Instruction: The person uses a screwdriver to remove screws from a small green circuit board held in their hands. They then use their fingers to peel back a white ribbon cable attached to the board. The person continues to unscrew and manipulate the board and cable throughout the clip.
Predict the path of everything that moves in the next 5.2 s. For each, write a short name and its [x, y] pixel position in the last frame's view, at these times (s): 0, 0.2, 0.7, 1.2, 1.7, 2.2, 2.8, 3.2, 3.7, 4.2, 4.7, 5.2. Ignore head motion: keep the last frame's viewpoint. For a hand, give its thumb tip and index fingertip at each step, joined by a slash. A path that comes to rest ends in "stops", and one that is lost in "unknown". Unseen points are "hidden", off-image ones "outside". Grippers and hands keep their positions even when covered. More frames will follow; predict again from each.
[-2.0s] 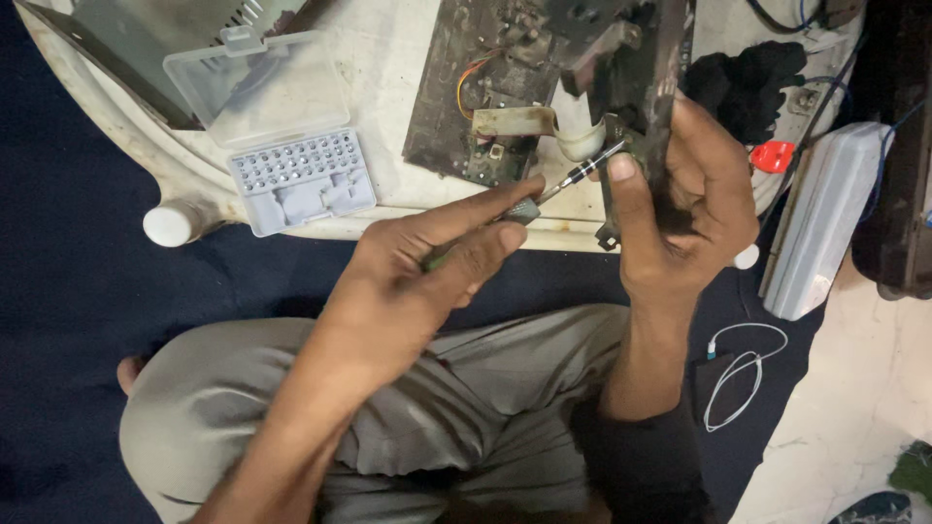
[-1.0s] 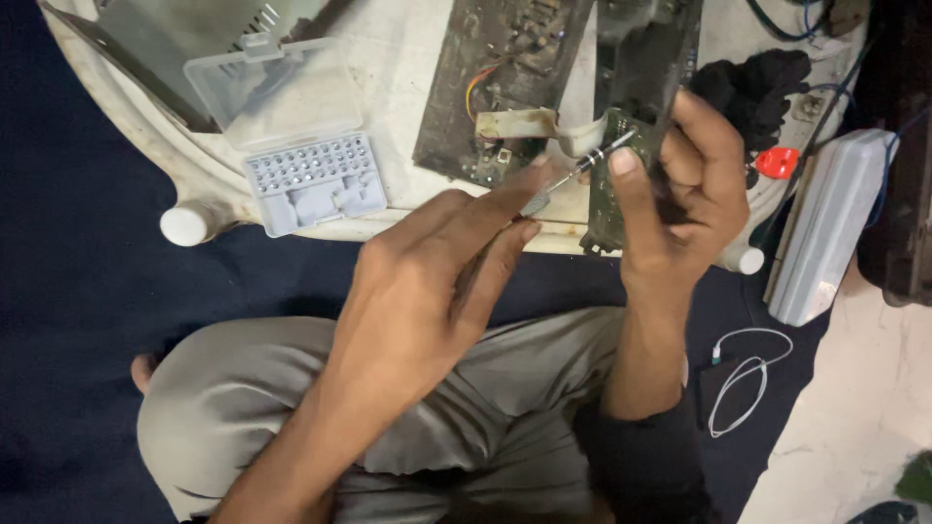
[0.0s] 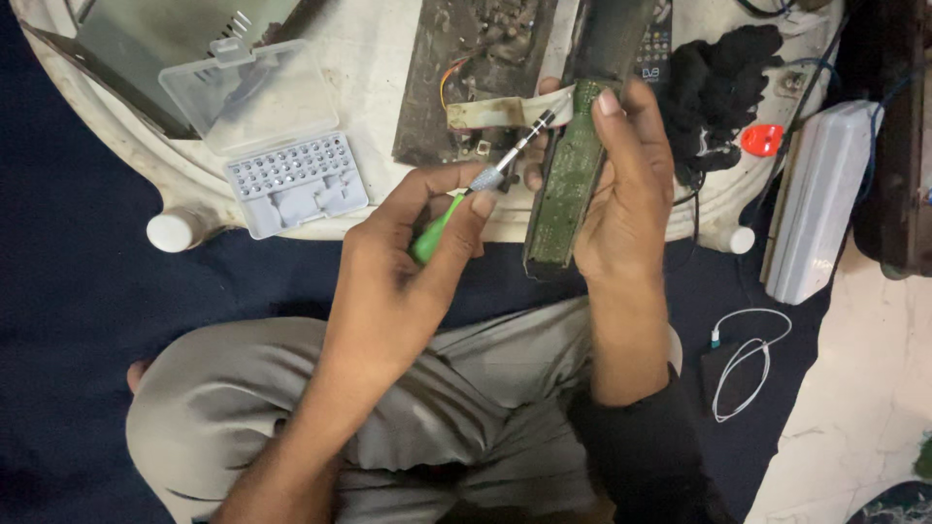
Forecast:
green-handled screwdriver: [486, 180] [482, 182] [430, 167] [402, 159] stops
left hand: [483, 210]/[485, 180] [481, 204]/[481, 179] [431, 185]/[411, 166] [420, 183]/[385, 176] [446, 213]/[450, 203] [462, 209]/[463, 192] [512, 183]/[512, 158] [516, 181]/[520, 155] [515, 182]/[522, 155] [523, 185]/[529, 158] [527, 187]/[525, 167] [461, 186]/[447, 171]
right hand: [613, 103]/[594, 84] [614, 104]/[604, 91] [593, 114]/[595, 93] [615, 118]/[622, 88] [600, 121]/[603, 103] [600, 119]/[603, 96] [611, 120]/[596, 82] [594, 133]/[596, 83] [585, 134]/[599, 69] [594, 137]/[598, 78] [601, 135]/[596, 81] [612, 122]/[615, 83]

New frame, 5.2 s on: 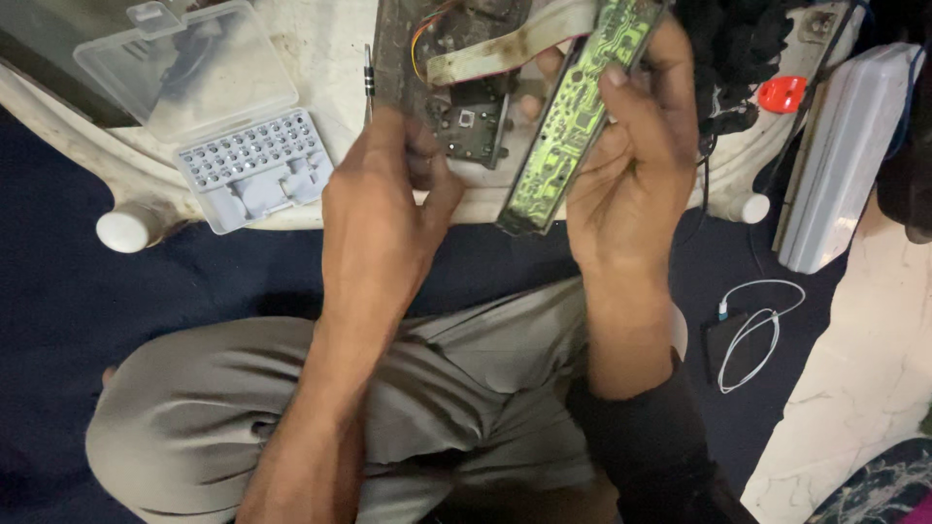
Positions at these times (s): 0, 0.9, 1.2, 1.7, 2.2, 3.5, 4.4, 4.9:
green circuit board in black plastic panel: [593, 84] [585, 102] [581, 99] [582, 91] [571, 91] [577, 107] [574, 90] [563, 89]
left hand: [440, 164]/[422, 148] [432, 179]/[435, 170] [490, 163]/[488, 155] [522, 174]/[497, 128] [537, 175]/[493, 114] [450, 192]/[451, 187] [515, 176]/[524, 142] [500, 168]/[510, 137]
right hand: [618, 82]/[624, 30] [612, 85]/[609, 38] [612, 87]/[613, 37] [605, 91]/[604, 30] [594, 99]/[600, 32] [614, 92]/[608, 35] [595, 102]/[599, 19] [577, 105]/[599, 5]

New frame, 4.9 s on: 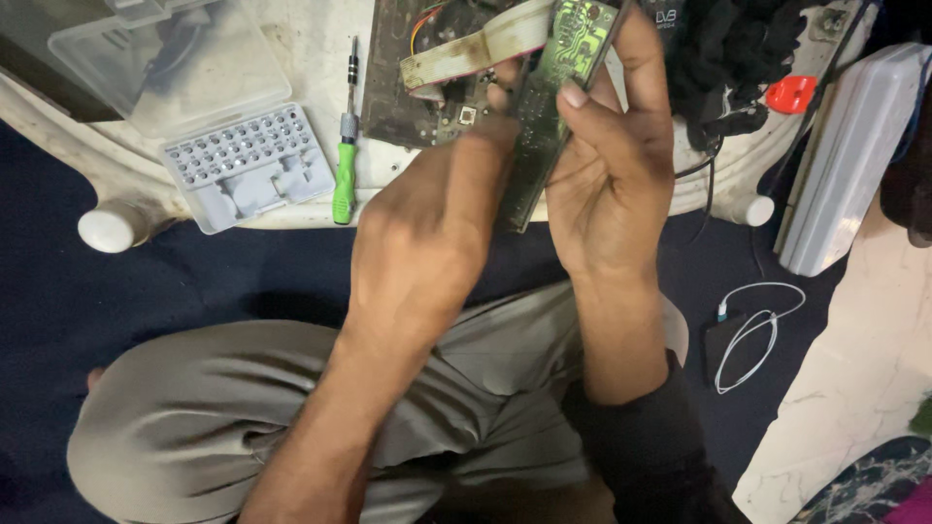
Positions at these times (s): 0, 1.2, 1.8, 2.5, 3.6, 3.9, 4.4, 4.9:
green circuit board in black plastic panel: [558, 84] [568, 88] [571, 89] [564, 94] [591, 55] [607, 38] [628, 38] [606, 47]
left hand: [492, 166]/[503, 135] [509, 160]/[503, 139] [512, 178]/[513, 140] [517, 170]/[507, 113] [544, 166]/[542, 118] [548, 170]/[543, 129] [566, 181]/[559, 148] [568, 180]/[562, 152]
right hand: [573, 102]/outside [594, 91]/[594, 4] [563, 127]/[573, 36] [562, 122]/[563, 37] [581, 117]/[566, 51] [590, 114]/[572, 46] [611, 116]/[591, 40] [598, 120]/[585, 48]

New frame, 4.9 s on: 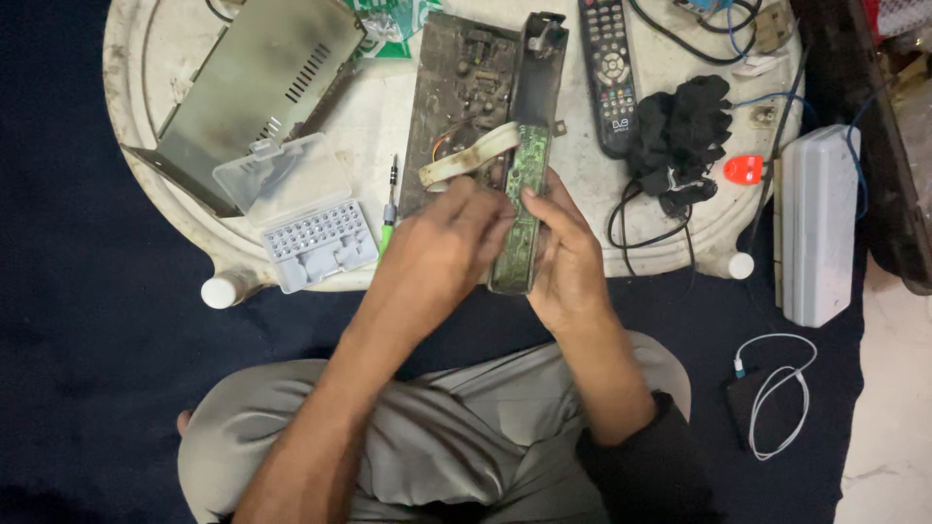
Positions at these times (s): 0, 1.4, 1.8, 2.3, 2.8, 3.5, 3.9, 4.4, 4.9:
green-handled screwdriver: [390, 215] [410, 202] [422, 207] [416, 211] [421, 211] [418, 204] [423, 205] [434, 228] [437, 232]
green circuit board in black plastic panel: [530, 157] [538, 149] [539, 146] [538, 142] [538, 140] [540, 138] [541, 138] stops
left hand: [506, 223]/[500, 208] [405, 211]/[382, 185] [442, 204]/[429, 179] [443, 211]/[421, 189] [446, 212]/[424, 190] [446, 201]/[422, 182] [452, 205]/[427, 182] [441, 234]/[428, 198] [441, 241]/[421, 204]
right hand: [532, 195]/[521, 160] [539, 187]/[532, 152] [537, 190]/[533, 148] [536, 187]/[529, 143] [535, 186]/[529, 141] [535, 182]/[534, 135] [536, 180]/[532, 135] [531, 183]/[535, 132] [532, 183]/[549, 128]

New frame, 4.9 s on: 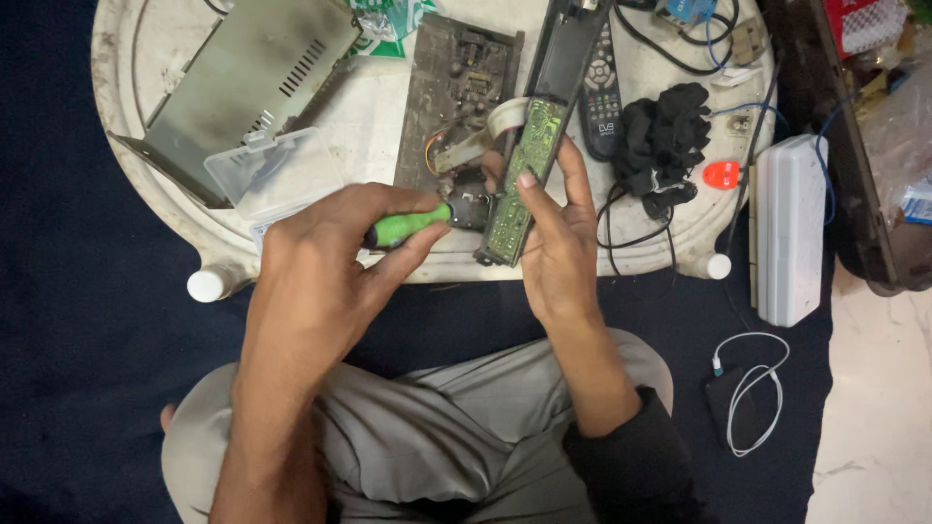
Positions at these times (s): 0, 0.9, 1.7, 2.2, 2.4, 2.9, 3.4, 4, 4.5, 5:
green-handled screwdriver: [434, 218] [436, 222] [440, 221] [443, 224] [446, 217] [448, 228] [439, 225] [426, 238] [446, 223] [447, 219]
left hand: [437, 229]/[419, 192] [442, 237]/[422, 216] [441, 239]/[432, 215] [446, 242]/[437, 218] [440, 243]/[435, 215] [457, 245]/[441, 213] [446, 233]/[429, 222] [423, 270]/[455, 214] [448, 239]/[431, 216] [448, 233]/[429, 218]

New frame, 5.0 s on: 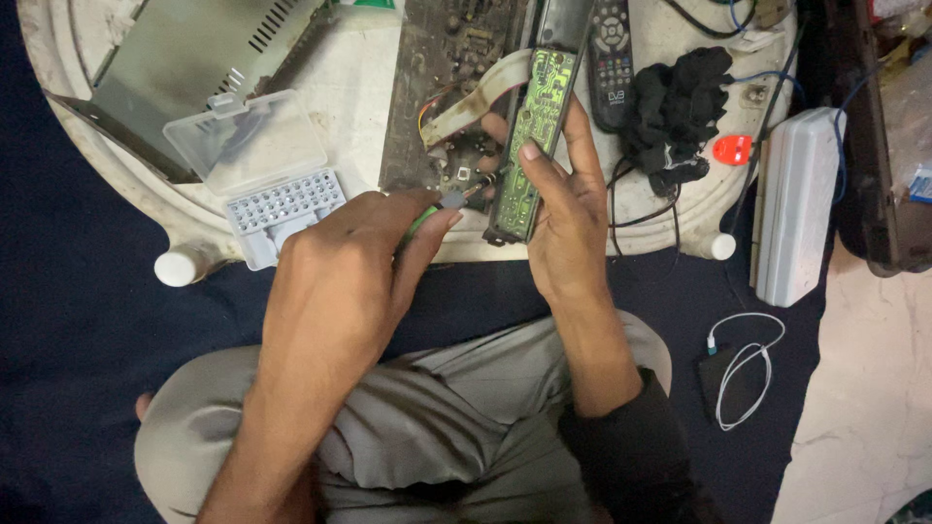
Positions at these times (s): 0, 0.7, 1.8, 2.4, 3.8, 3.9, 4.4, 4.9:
left hand: [447, 220]/[424, 201] [448, 227]/[434, 208] [450, 236]/[426, 231] [459, 235]/[425, 226] [440, 222]/[421, 212] [440, 221]/[423, 207] [433, 215]/[428, 203] [432, 211]/[431, 213]

